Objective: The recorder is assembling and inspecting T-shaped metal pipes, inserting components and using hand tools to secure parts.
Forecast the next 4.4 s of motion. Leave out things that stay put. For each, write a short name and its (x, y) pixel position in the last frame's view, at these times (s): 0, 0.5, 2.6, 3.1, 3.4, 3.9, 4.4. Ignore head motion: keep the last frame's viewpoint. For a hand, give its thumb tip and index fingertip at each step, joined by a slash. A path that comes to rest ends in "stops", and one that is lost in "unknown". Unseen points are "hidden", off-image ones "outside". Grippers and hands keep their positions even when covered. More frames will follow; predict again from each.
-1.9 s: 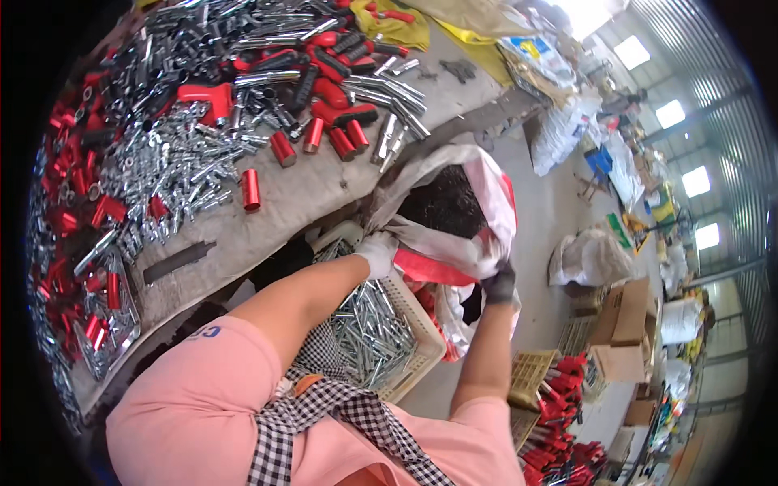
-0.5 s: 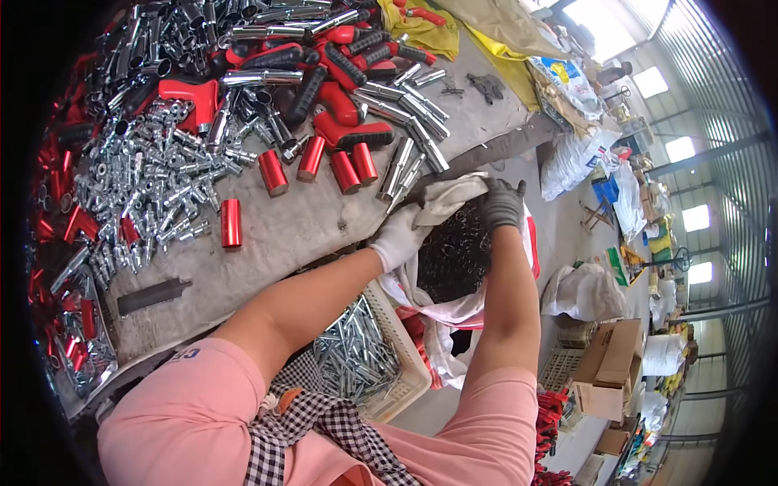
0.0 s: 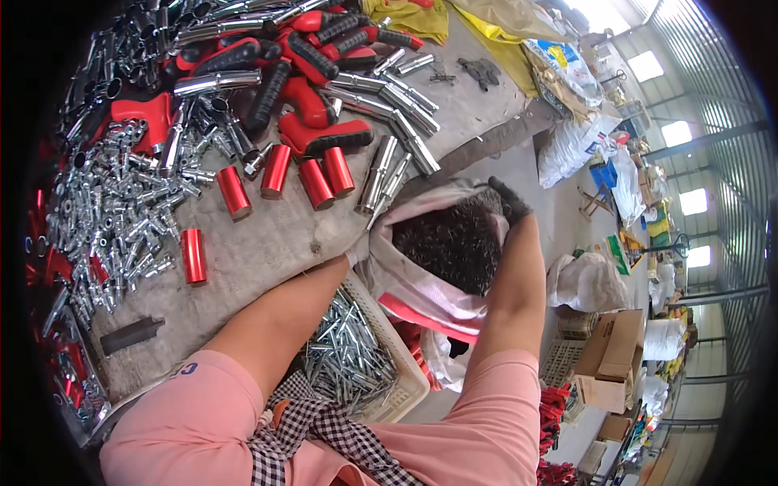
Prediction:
white and red woven sack of springs: (440, 258) (442, 257) (422, 249) (425, 239) (451, 258) (444, 252) (381, 206)
left hand: (382, 225)/(384, 216) (373, 227)/(368, 205) (405, 346)/(414, 335) (381, 240)/(365, 256) (378, 258)/(380, 261) (354, 256)/(360, 249) (335, 256)/(334, 248)
right hand: (491, 178)/(482, 183) (490, 218)/(507, 192) (482, 259)/(484, 249) (417, 296)/(416, 288) (436, 309)/(441, 309) (497, 252)/(511, 254) (482, 222)/(467, 216)

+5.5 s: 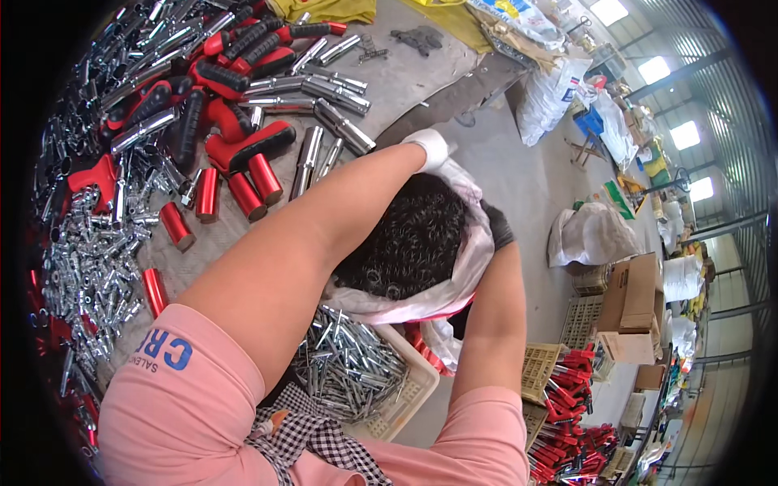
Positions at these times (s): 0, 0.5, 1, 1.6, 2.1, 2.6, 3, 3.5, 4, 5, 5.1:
white and red woven sack of springs: (413, 243) (406, 267) (370, 309) stops
tangled bunch of thin springs: hidden hidden hidden hidden (437, 209) (457, 183) (513, 140) (516, 120) hidden hidden hidden
left hand: (458, 160)/(449, 156) (470, 188)/(458, 176) (473, 220)/(449, 185) (449, 233)/(427, 194) (424, 222)/(416, 194) (465, 190)/(458, 162) (503, 153)/(488, 115) (501, 166)/(467, 101) unknown
right hand: (484, 204)/(472, 201) (450, 218)/(455, 209) (457, 227)/(474, 234) (407, 242)/(429, 222) (389, 245)/(442, 232) (438, 209)/(470, 199) (484, 177)/(515, 162) (496, 167)/(519, 150) unknown

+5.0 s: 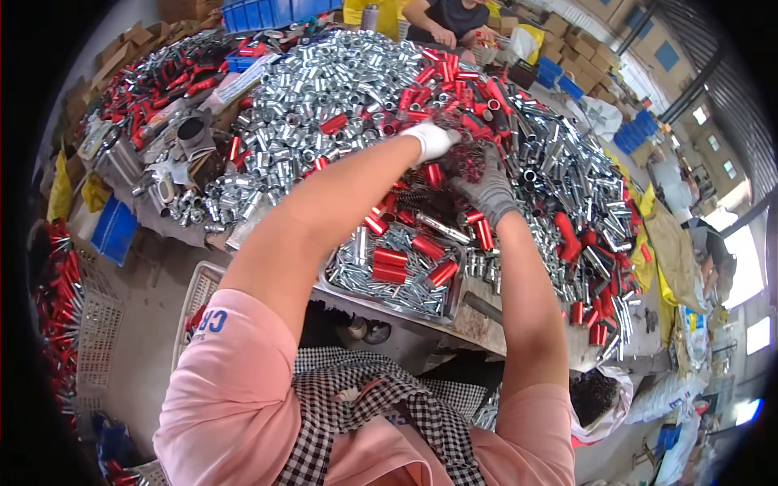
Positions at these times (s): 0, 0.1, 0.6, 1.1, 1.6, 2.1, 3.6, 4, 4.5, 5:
tangled bunch of thin springs: (459, 148) (457, 150) (438, 154) (446, 156) (453, 163) (446, 169) (456, 176) stops
slim steel plunger rod: (441, 227) (441, 227) (441, 227) (441, 227) (441, 227) (441, 227) (441, 227) (453, 236) (449, 234) (419, 319)
left hand: (459, 137)/(431, 132) (456, 139)/(436, 136) (391, 158)/(404, 143) (416, 167)/(421, 157) (426, 176)/(434, 157) (412, 145)/(415, 138) (418, 245)/(421, 228) (439, 228)/(433, 216) (431, 222)/(431, 219) (402, 300)/(402, 292)
right hand: (452, 186)/(490, 146) (453, 182)/(493, 141) (410, 177)/(425, 123) (432, 203)/(433, 170) (454, 201)/(473, 171) (459, 208)/(485, 169) (474, 304)/(477, 288) (442, 294)/(447, 271) (458, 284)/(472, 262) (434, 333)/(431, 310)

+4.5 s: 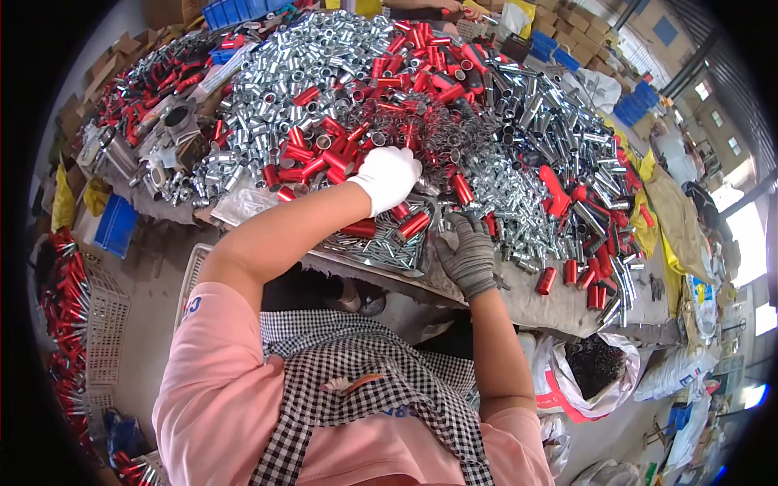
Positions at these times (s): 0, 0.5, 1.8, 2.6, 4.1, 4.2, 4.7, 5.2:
slim steel plunger rod: (423, 187) (379, 267) (462, 260) (476, 237) (469, 233) (459, 238) (401, 278) (380, 301)
chrome outer tube: hidden hidden hidden hidden (380, 213) (357, 228) (353, 243) (369, 301)
left hand: (404, 176)/(404, 174) (366, 248)/(369, 243) (436, 269)/(447, 249) (512, 158)/(509, 155) (381, 187)/(397, 199) (361, 206)/(374, 210) (351, 240)/(350, 229) (367, 284)/(370, 291)
right hand: (437, 239)/(450, 216) (409, 287)/(404, 263) (438, 275)/(448, 243) (453, 269)/(465, 243) (460, 260)/(469, 246) (456, 260)/(463, 248) (407, 301)/(417, 279) (365, 332)/(376, 287)

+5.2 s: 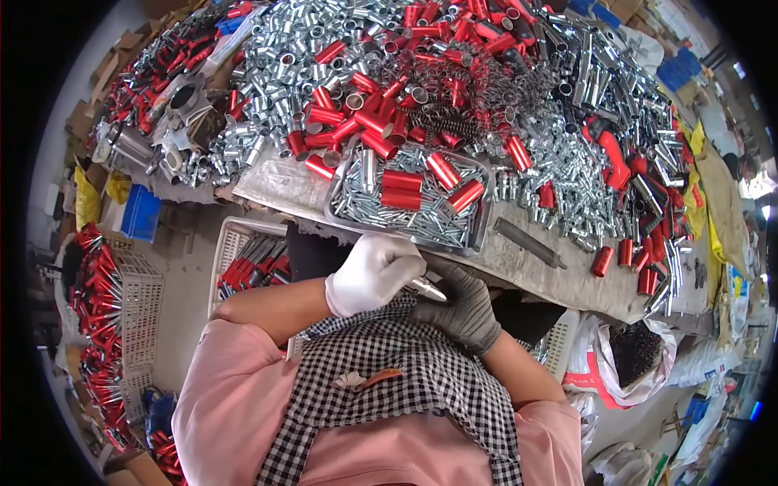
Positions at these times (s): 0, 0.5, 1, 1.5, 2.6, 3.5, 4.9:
chrome outer tube: (416, 283) (456, 280) (462, 259) (445, 270) hidden (421, 302) (458, 309)
small steel pin: hidden hidden (424, 162) (409, 250) hidden hidden hidden
left hand: (413, 266)/(417, 273) (431, 193)/(434, 187) (436, 168)/(450, 155) (424, 251)/(435, 240) (426, 301)/(439, 293) (407, 314)/(425, 291) (417, 301)/(429, 287)
right hand: (411, 318)/(423, 264) (457, 304)/(459, 275) (464, 288)/(467, 275) (435, 291)/(432, 268) (425, 301)/(432, 268) (420, 319)/(422, 289) (455, 329)/(469, 297)

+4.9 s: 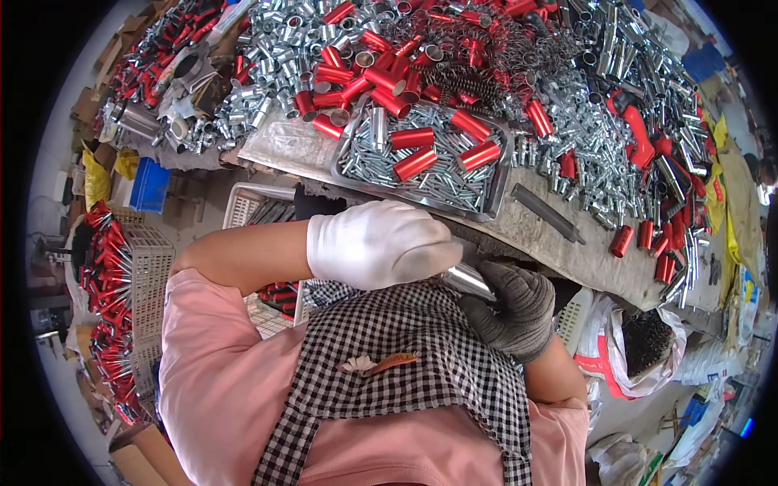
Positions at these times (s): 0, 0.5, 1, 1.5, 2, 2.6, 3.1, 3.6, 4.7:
chrome outer tube: (467, 281) (457, 237) (479, 223) (445, 236) (376, 261) (398, 226) hidden hidden hidden
red metal sleeve: (412, 137) (415, 131) (418, 126) (428, 192) (371, 195) (414, 198) (446, 221) (455, 207) (462, 213)
black coil spring: hidden hidden hidden hidden hidden (459, 93) (479, 218) (500, 198) (512, 217)
red pistol-grip handle: (639, 139) (639, 139) (639, 139) (639, 139) (639, 139) (639, 139) (639, 139) (639, 139) (625, 191)
left hand: (424, 270)/(437, 254) (408, 190)/(435, 146) (431, 149)/(422, 99) (422, 197)/(442, 155) (388, 174)/(411, 177) (425, 240)/(418, 233) (433, 233)/(434, 216) (448, 224)/(448, 206) (444, 226)/(442, 203)
right hand: (463, 303)/(480, 268) (472, 283)/(469, 250) (498, 266)/(479, 244) (460, 261)/(428, 242) (464, 201)/(461, 183) (465, 115)/(470, 109) (494, 212)/(486, 204) (505, 210)/(510, 164) (647, 184)/(628, 160)

